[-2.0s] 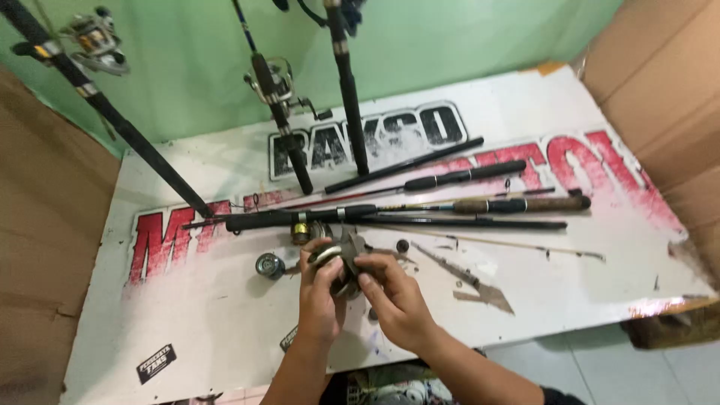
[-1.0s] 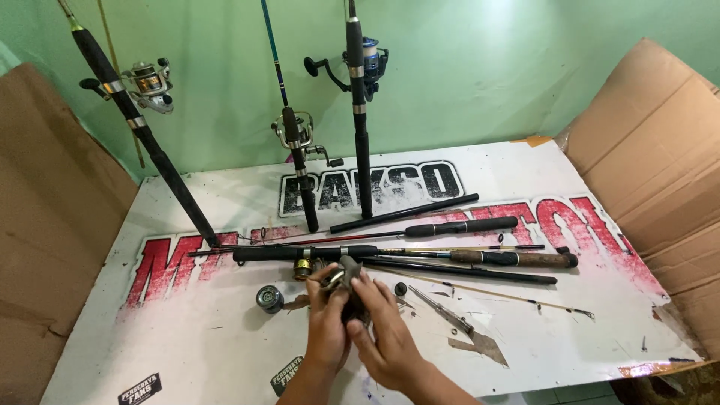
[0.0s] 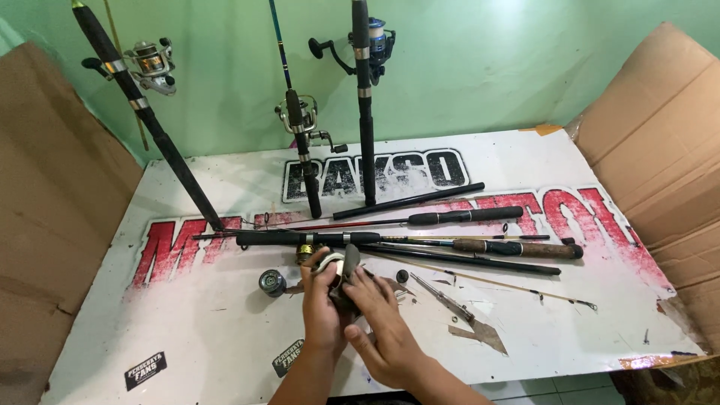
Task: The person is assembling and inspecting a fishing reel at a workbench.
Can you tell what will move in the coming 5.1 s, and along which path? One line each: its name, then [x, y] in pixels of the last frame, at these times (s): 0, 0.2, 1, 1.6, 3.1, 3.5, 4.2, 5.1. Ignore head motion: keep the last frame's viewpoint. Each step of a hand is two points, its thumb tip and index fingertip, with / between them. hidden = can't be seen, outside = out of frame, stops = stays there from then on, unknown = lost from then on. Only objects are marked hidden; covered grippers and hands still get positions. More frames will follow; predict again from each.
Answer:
metal fishing reel rotor: [333, 271] [337, 272] [337, 271] [344, 264] [334, 260] [329, 259] [347, 269] [341, 263]
gray sandpaper piece: [351, 261] [354, 257] [352, 260] [362, 255] [344, 246] [339, 246] [367, 256] [362, 254]
left hand: [330, 272]/[329, 251] [340, 275]/[338, 254] [337, 273]/[336, 254] [346, 266]/[344, 247] [339, 269]/[331, 244] [334, 268]/[328, 243] [356, 279]/[346, 250] [342, 268]/[338, 246]
right hand: [349, 326]/[344, 288] [356, 311]/[349, 270] [352, 313]/[347, 275] [360, 309]/[354, 271] [347, 295]/[344, 260] [343, 293]/[335, 259] [372, 300]/[364, 266] [361, 310]/[354, 274]

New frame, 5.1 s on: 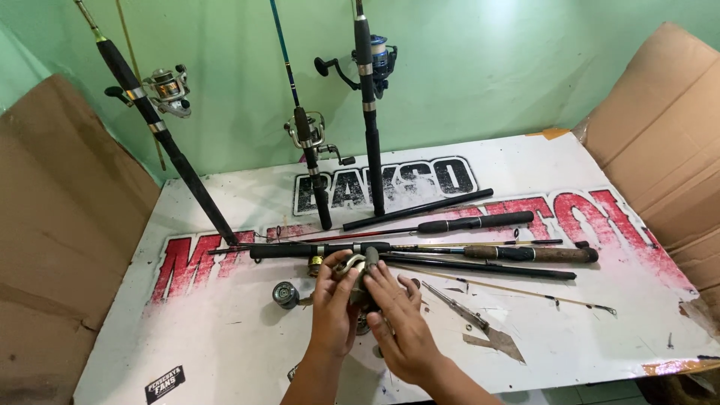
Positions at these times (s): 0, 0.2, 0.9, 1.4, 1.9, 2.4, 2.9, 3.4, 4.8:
gray sandpaper piece: [371, 260] [374, 261] [385, 265] [383, 265] [380, 269] [376, 268] [375, 267] [377, 266] [375, 273]
left hand: [353, 275]/[349, 254] [357, 276]/[352, 254] [366, 286]/[359, 259] [364, 284]/[358, 259] [361, 287]/[355, 263] stops

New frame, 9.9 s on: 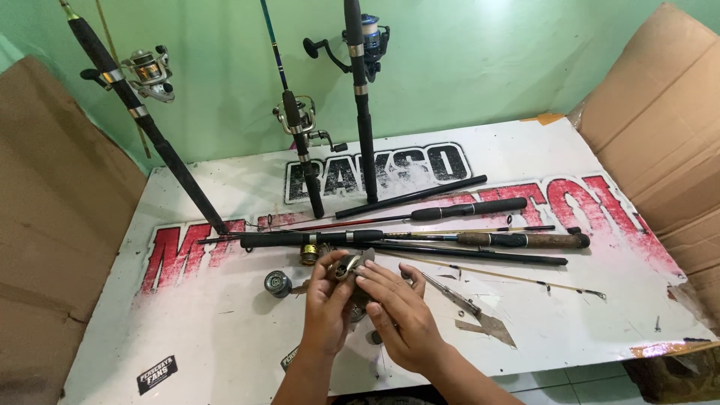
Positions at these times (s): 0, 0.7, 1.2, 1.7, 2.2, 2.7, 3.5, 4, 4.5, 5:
gray sandpaper piece: [366, 260] [369, 282] [369, 281] [368, 276] [367, 276] [365, 280] stops
right hand: [369, 305]/[355, 285] [379, 295]/[365, 279] [379, 295]/[365, 280] [374, 301]/[360, 283] [378, 297]/[362, 283] stops

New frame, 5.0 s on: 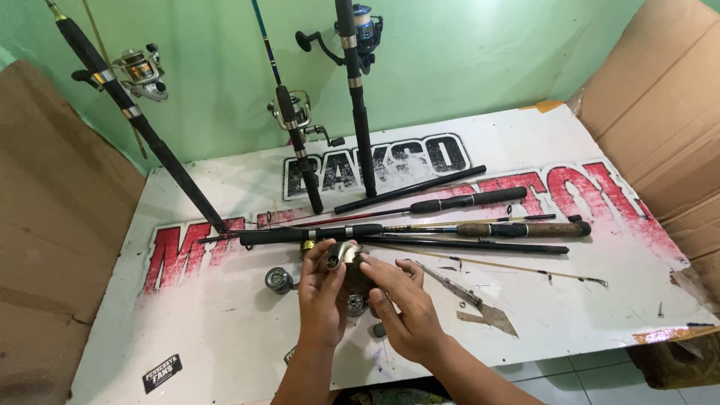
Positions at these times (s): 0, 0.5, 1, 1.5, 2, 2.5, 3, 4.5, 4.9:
metal fishing reel rotor: [343, 256] [343, 256] [344, 256] [344, 260] [354, 262] [357, 271] [353, 270] [355, 268] [360, 269]
gray sandpaper piece: [359, 276] [360, 271] [361, 269] [363, 276] [373, 275] stops
left hand: [342, 268]/[330, 242] [343, 267]/[332, 242] [344, 268]/[333, 242] [345, 272]/[334, 244] [349, 274]/[350, 246] [356, 286]/[357, 251] [336, 278]/[347, 244] [341, 278]/[354, 241] [359, 282]/[361, 250]
right hand: [372, 293]/[359, 270] [368, 295]/[356, 270] [369, 296]/[355, 272] [375, 293]/[365, 267] [376, 295]/[374, 264] [380, 296]/[376, 267] [383, 294]/[376, 267] [381, 285]/[370, 260] [382, 287]/[370, 267]

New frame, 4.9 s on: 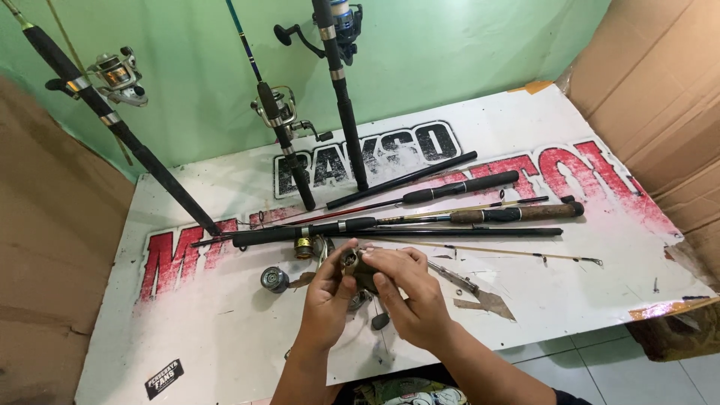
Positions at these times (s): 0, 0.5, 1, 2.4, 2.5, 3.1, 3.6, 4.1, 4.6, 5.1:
gray sandpaper piece: [367, 271] [385, 262] [369, 265] [368, 252] stops
left hand: [353, 277]/[354, 245] [339, 269]/[341, 242] [350, 265]/[352, 236] [350, 271]/[341, 252] [345, 270]/[336, 250] [349, 272]/[337, 254] [347, 271]/[336, 253] [350, 272]/[338, 253] [342, 267]/[333, 250] [340, 269]/[331, 252]
right hand: [374, 280]/[361, 262] [397, 262]/[390, 243] [374, 275]/[367, 261] [366, 277]/[359, 268] [364, 283]/[355, 274] [367, 281]/[358, 270] stops

